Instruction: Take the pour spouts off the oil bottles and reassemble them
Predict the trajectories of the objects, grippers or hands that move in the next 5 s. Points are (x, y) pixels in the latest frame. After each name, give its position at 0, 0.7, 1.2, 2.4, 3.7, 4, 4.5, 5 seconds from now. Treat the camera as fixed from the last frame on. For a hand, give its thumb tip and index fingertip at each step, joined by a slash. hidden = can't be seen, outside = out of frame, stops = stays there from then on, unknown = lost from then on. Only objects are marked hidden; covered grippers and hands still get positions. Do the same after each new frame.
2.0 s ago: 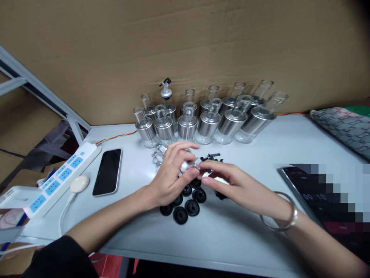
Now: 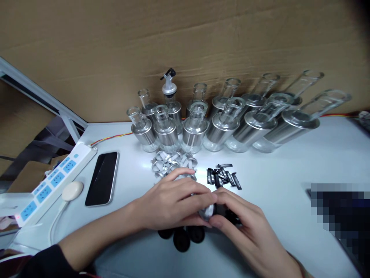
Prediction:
silver pour spout: (207, 211) (196, 223) (193, 224) (193, 215) (188, 217) (188, 219) (188, 218) (200, 214)
black ribbed stopper: (220, 210) (212, 226) (207, 234) (206, 219) (202, 221) (202, 224) (201, 224) (211, 213)
left hand: (213, 225)/(215, 200) (216, 259)/(198, 223) (212, 267)/(196, 223) (210, 243)/(197, 214) (204, 255)/(192, 211) (201, 257)/(193, 214) (201, 249)/(194, 212) (207, 223)/(207, 211)
right hand: (207, 211)/(211, 217) (202, 224)/(221, 242) (204, 237)/(202, 233) (207, 224)/(205, 225) (209, 227)/(201, 240) (213, 225)/(199, 232) (217, 225)/(199, 224) (212, 211)/(212, 206)

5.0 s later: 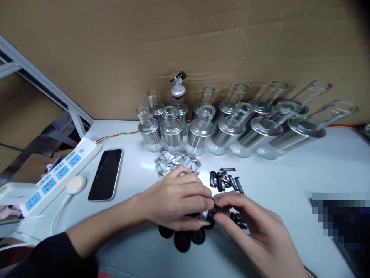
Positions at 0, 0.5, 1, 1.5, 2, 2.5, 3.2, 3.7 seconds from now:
silver pour spout: (204, 215) (189, 182) (178, 160) hidden hidden hidden hidden hidden
black ribbed stopper: (215, 214) (211, 219) (216, 198) (217, 193) (190, 208) stops
left hand: (211, 223)/(211, 212) (202, 220)/(203, 214) (187, 166)/(190, 156) (186, 172)/(191, 160) (178, 239)/(182, 201) (183, 237)/(183, 203) (183, 239)/(182, 205) (178, 239)/(180, 203)
right hand: (216, 213)/(216, 207) (212, 218)/(211, 214) (228, 209)/(220, 201) (225, 202)/(222, 193) (202, 216)/(192, 207) (196, 219)/(183, 210) (204, 214)/(195, 204) (207, 210)/(200, 207)

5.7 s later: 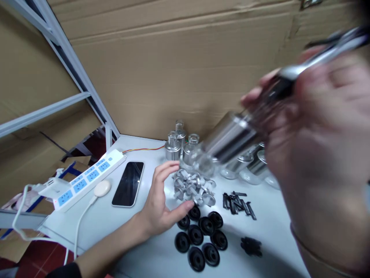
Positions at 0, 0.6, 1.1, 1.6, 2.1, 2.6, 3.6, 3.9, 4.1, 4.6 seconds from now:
glass oil bottle with steel sleeve: (227, 140) (198, 200) (198, 199) (189, 190) (200, 150) (199, 136) stops
silver pour spout: (304, 68) (218, 150) (214, 145) (219, 159) (249, 142) (211, 154) (228, 146) (243, 153) (242, 181) (247, 206)
black ribbed stopper: (279, 90) (213, 163) (213, 155) hidden hidden hidden hidden hidden hidden hidden
black spout lever: (335, 39) (223, 136) (214, 137) (216, 155) (248, 134) (206, 151) (225, 140) (244, 143) (242, 172) (256, 211)
left hand: (190, 203)/(181, 169) (202, 231)/(196, 188) (204, 233)/(197, 190) (196, 211)/(186, 177) (176, 184)/(170, 163) (179, 180)/(171, 161) (176, 171)/(171, 161) (178, 177)/(173, 161) (180, 182)/(176, 165) (188, 199)/(190, 181)
right hand: (298, 71)/(286, 62) (220, 149)/(204, 150) (218, 139)/(204, 148) (198, 163)/(201, 163) (223, 137)/(229, 138) (206, 150)/(198, 146) (214, 141)/(216, 140) (220, 141)/(223, 141) (220, 170)/(226, 178) (234, 199)/(244, 197)

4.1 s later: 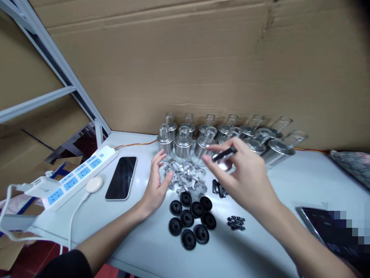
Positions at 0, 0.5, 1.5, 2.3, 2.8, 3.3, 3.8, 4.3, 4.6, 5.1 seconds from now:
silver pour spout: (224, 162) (230, 185) (237, 206) (215, 211) (211, 220) (207, 215) (214, 213) (216, 210) (216, 216) (212, 216)
black ribbed stopper: hidden hidden (230, 212) (213, 220) (204, 224) (200, 222) (207, 222) (210, 218) (211, 221) (205, 222)
black spout lever: (224, 154) (237, 187) (252, 207) (221, 208) (216, 210) (216, 210) (221, 206) (223, 203) (221, 204) (217, 206)
left hand: (171, 171)/(167, 155) (178, 185)/(180, 168) (184, 199)/(193, 184) (229, 232)/(210, 211) (225, 234)/(206, 217) (210, 222)/(206, 210) (218, 221)/(210, 212) (230, 228)/(213, 209) (232, 233)/(213, 213) (226, 230)/(208, 212)
right hand: (205, 154)/(211, 162) (219, 182)/(227, 178) (234, 207)/(244, 206) (213, 210)/(224, 213) (211, 214)/(221, 215) (205, 210)/(218, 213) (215, 208)/(229, 213) (217, 207)/(225, 207) (216, 209)/(226, 209) (214, 210)/(222, 210)

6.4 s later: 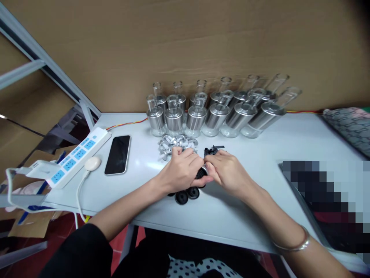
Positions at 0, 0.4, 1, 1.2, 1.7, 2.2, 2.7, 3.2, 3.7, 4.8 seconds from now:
silver pour spout: (204, 169) (196, 164) (195, 157) (186, 147) (196, 155) (201, 163) (202, 165) (198, 163) stops
black ribbed stopper: (191, 175) (189, 171) hidden hidden hidden (192, 167) hidden hidden hidden hidden
black spout lever: (217, 154) (223, 148) (225, 158) (226, 157) hidden hidden hidden hidden hidden hidden
small black spout cap: hidden (204, 155) (200, 146) (191, 135) (203, 145) (208, 153) (214, 161) (213, 160) (221, 156) (224, 173)
left hand: (214, 178)/(196, 169) (201, 174)/(195, 162) (197, 165)/(193, 153) (187, 157)/(186, 144) (193, 161)/(195, 153) (203, 169)/(203, 163) (203, 170)/(202, 159) (190, 159)/(199, 159) (191, 161)/(198, 157) (192, 162)/(197, 156)
right hand: (205, 161)/(209, 174) (229, 141)/(226, 155) (227, 152)/(223, 154) (234, 149)/(228, 150) (222, 147)/(217, 147) (213, 158)/(207, 160) (214, 154)/(224, 172) (210, 153)/(217, 174) (221, 158)/(224, 169) (220, 163)/(231, 177)

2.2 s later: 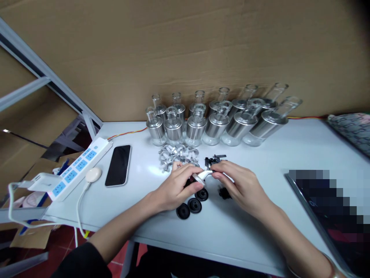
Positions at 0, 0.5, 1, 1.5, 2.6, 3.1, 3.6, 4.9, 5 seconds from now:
silver pour spout: (201, 177) (202, 178) (198, 176) (197, 174) (196, 174) (194, 171) (202, 178) (197, 182) (200, 186)
black ribbed stopper: (193, 181) hidden hidden hidden hidden hidden hidden (206, 182) (206, 182)
small black spout cap: (209, 166) (215, 175) (214, 173) (222, 168) (227, 185) hidden hidden hidden hidden
left hand: (204, 185)/(203, 175) (204, 183)/(202, 172) (190, 172)/(199, 172) (192, 173)/(198, 169) (193, 174)/(198, 169) (196, 178)/(192, 169) (205, 188)/(206, 172) (207, 193)/(208, 177) (207, 194)/(209, 178)
right hand: (213, 172)/(208, 173) (214, 167)/(226, 186) (210, 166)/(219, 187) (222, 169)/(226, 181) (222, 174)/(234, 189) (218, 170)/(212, 175) (204, 182)/(210, 179) (204, 182)/(206, 180) (203, 179)/(207, 182)

